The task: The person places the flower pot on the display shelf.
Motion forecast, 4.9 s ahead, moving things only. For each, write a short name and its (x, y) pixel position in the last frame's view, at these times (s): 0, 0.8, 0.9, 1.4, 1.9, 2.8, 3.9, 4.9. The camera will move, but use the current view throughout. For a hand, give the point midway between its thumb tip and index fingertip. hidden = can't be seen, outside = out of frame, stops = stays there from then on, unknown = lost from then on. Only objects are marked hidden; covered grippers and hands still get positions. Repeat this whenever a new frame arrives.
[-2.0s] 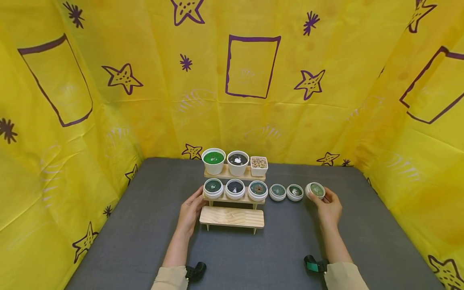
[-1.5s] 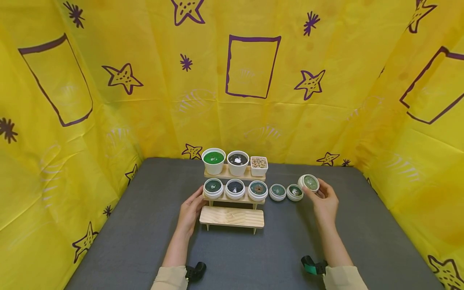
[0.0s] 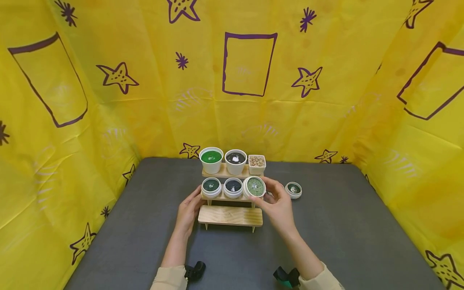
round white pot with light green top: (254, 188) (222, 208) (218, 211) (213, 210) stops
right hand: (253, 190) (219, 211) (216, 212) (210, 213) (207, 212) (207, 211) (241, 213) (291, 188)

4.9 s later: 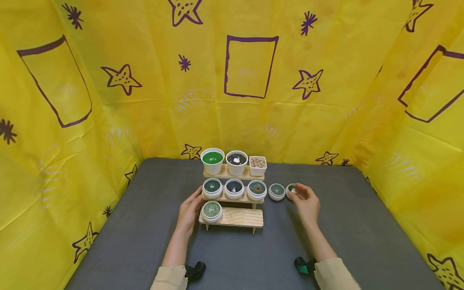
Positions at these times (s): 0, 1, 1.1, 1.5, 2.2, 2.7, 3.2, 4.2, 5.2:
round white pot with dark green top: (292, 191) (292, 191) (292, 191) (294, 192) (294, 192) (298, 188) (297, 185) (275, 203) (256, 215)
right hand: (292, 190) (298, 190) (297, 191) (295, 192) (294, 192) (298, 188) (297, 186) (275, 205) (255, 218)

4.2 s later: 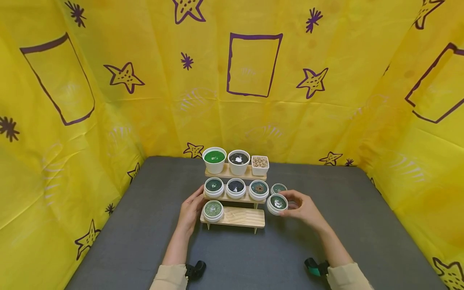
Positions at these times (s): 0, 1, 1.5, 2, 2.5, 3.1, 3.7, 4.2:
round white pot with dark green top: (277, 204) (258, 216) (241, 215) (236, 213) stops
right hand: (277, 205) (257, 219) (239, 217) (234, 216) (232, 215) (233, 215) (244, 215) (257, 213)

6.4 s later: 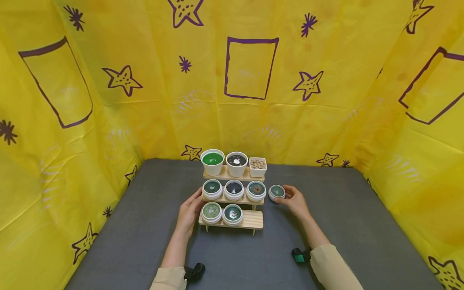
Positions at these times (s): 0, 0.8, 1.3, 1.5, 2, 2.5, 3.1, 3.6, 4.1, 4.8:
round white pot with gray-teal top: (277, 193) (277, 193) (277, 193) (277, 193) (279, 195) (275, 201) (272, 208) (265, 215) (258, 216) (255, 216)
right hand: (277, 194) (276, 194) (276, 195) (277, 195) (279, 196) (275, 202) (272, 210) (264, 217) (257, 218) (254, 218)

